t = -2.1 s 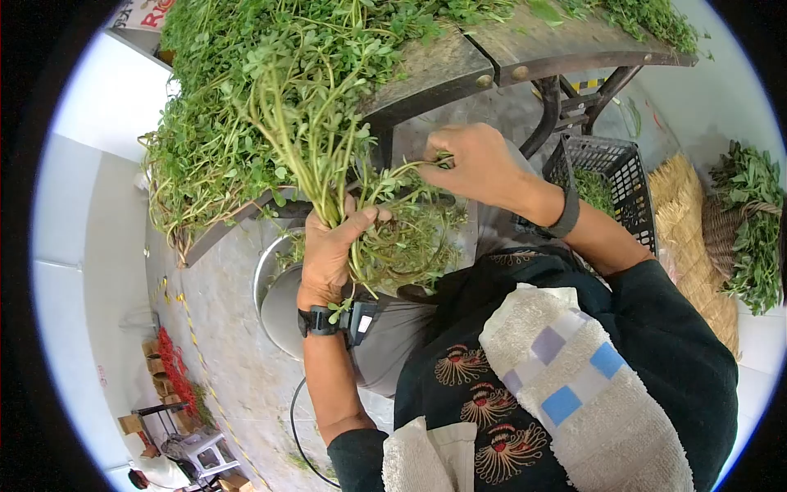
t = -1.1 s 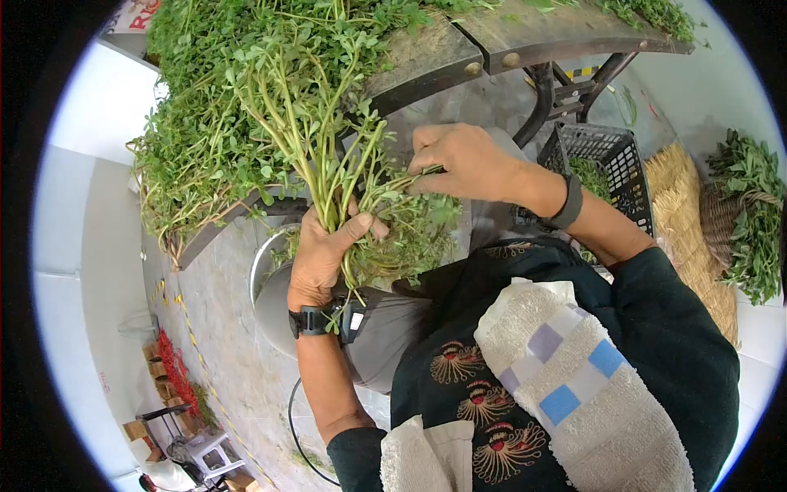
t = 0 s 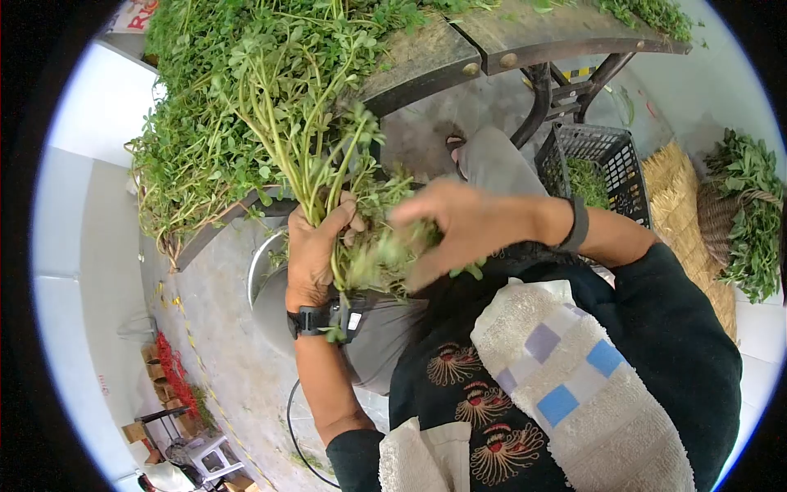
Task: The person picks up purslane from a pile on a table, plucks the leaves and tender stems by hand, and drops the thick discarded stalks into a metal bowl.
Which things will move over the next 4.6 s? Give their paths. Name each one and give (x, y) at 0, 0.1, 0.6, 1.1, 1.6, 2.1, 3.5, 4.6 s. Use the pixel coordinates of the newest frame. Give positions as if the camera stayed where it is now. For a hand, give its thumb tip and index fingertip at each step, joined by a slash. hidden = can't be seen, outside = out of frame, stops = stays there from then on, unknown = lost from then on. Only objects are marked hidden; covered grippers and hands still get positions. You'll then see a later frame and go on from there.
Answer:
bunch of purslane stalks: (312, 175) (309, 177) (313, 182) (316, 186) (316, 180) (316, 185) (334, 169) (327, 178)
handful of plucked purslane tips: (457, 256) (466, 206) (454, 175) (414, 194) (440, 160) (393, 210) (429, 238) (399, 206)
left hand: (348, 202)/(350, 195) (347, 207)/(349, 197) (340, 226)/(348, 200) (359, 220)/(351, 210) (354, 215)/(357, 205) (357, 217)/(358, 201) (376, 193)/(375, 199) (368, 192)/(373, 190)
right hand: (412, 279)/(410, 256) (423, 211)/(420, 202) (421, 158)/(413, 174) (406, 208)/(399, 195) (411, 158)/(405, 165) (386, 223)/(381, 205) (400, 245)/(411, 253) (393, 219)/(389, 203)

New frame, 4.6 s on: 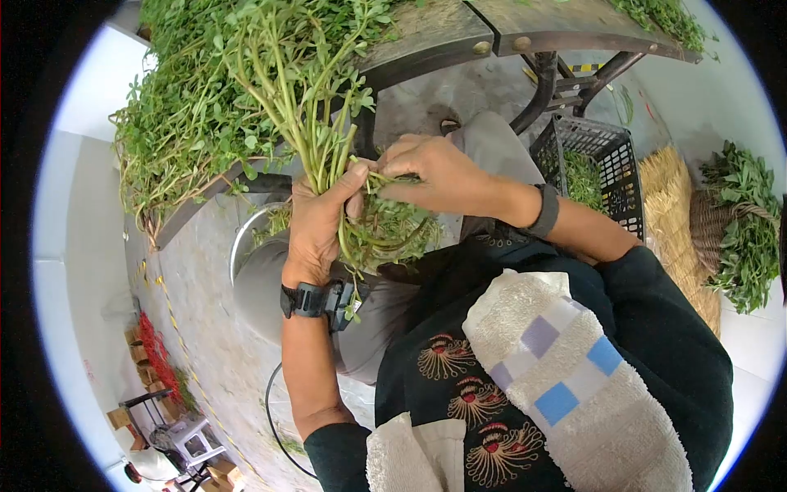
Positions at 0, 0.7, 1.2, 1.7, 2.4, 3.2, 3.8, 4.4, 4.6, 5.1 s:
bunch of purslane stalks: (320, 150) (328, 143) (324, 143) (295, 150) (296, 157) (277, 168) (295, 160) (340, 150) (347, 155) (365, 145)
handful of plucked purslane tips: (396, 184) (426, 192) (446, 180) (464, 169) (419, 174) (581, 114) hidden hidden hidden hidden
left hand: (365, 167)/(370, 166) (369, 165)/(366, 176) (361, 161)/(360, 172) (325, 162)/(329, 162) (328, 163)/(329, 162) (305, 190)/(310, 187) (343, 213)/(337, 205) (385, 213)/(386, 208) (386, 208)/(385, 209) (389, 202)/(382, 190)
right hand: (389, 198)/(385, 182) (387, 170)/(388, 183) (392, 160)/(404, 156) (434, 132)/(427, 150) (381, 185)/(375, 194) (572, 117)/(570, 116) (552, 146)/(547, 140) (401, 166)/(391, 143) (395, 190)/(388, 169) (397, 167)/(402, 158)

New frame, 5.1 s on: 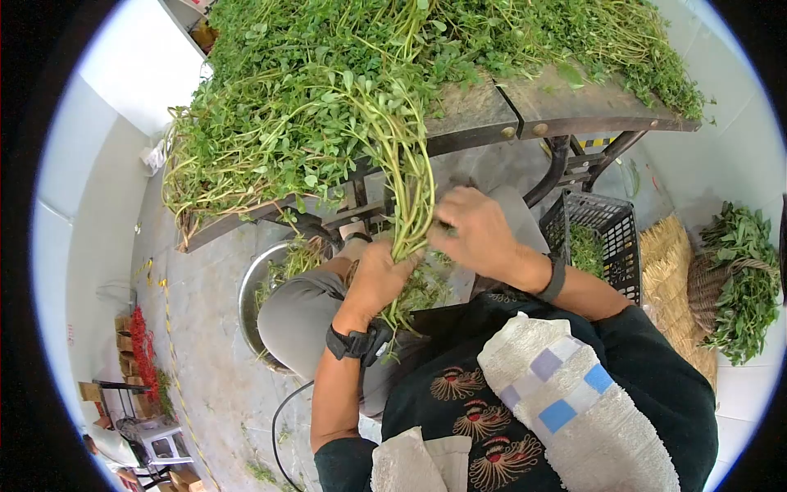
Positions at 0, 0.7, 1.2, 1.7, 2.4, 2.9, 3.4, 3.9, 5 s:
bunch of purslane stalks: (408, 203) (416, 209) (415, 211) (415, 213) (420, 213) (430, 214) (415, 223) (416, 226) (412, 235)
handful of plucked purslane tips: hidden hidden (502, 271) (512, 257) (530, 235) (519, 206) (505, 174) (542, 222) (595, 227)
left hand: (420, 254)/(414, 243) (413, 258)/(397, 245) (406, 256)/(399, 239) (406, 255)/(395, 241) (412, 259)/(398, 247) (411, 270)/(399, 251) (425, 261)/(418, 244) (424, 259)/(420, 250) (423, 277)/(418, 267)
right hand: (433, 225)/(437, 218) (459, 250)/(465, 238) (458, 258)/(461, 256) (481, 243)/(475, 251) (508, 201)/(499, 197) (481, 196)/(458, 181) (501, 225)/(495, 216) (504, 185)/(499, 179) (590, 226)/(589, 207)

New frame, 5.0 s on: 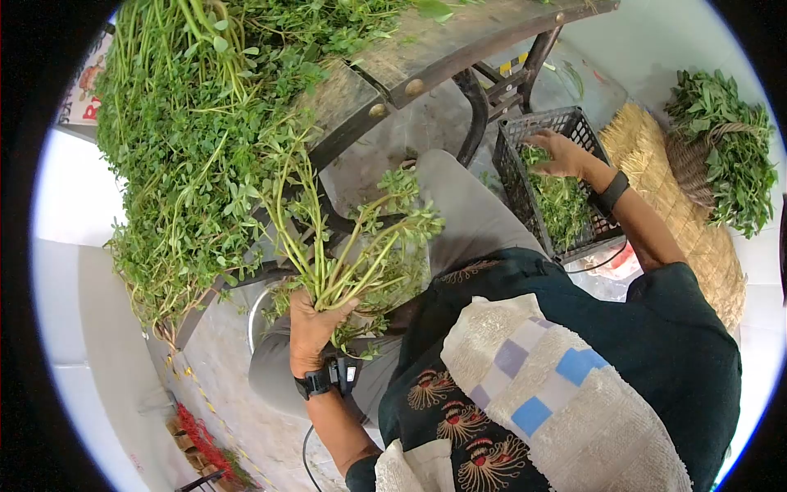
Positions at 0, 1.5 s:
right hand: (528, 158)/(519, 137) (378, 226)/(361, 210)

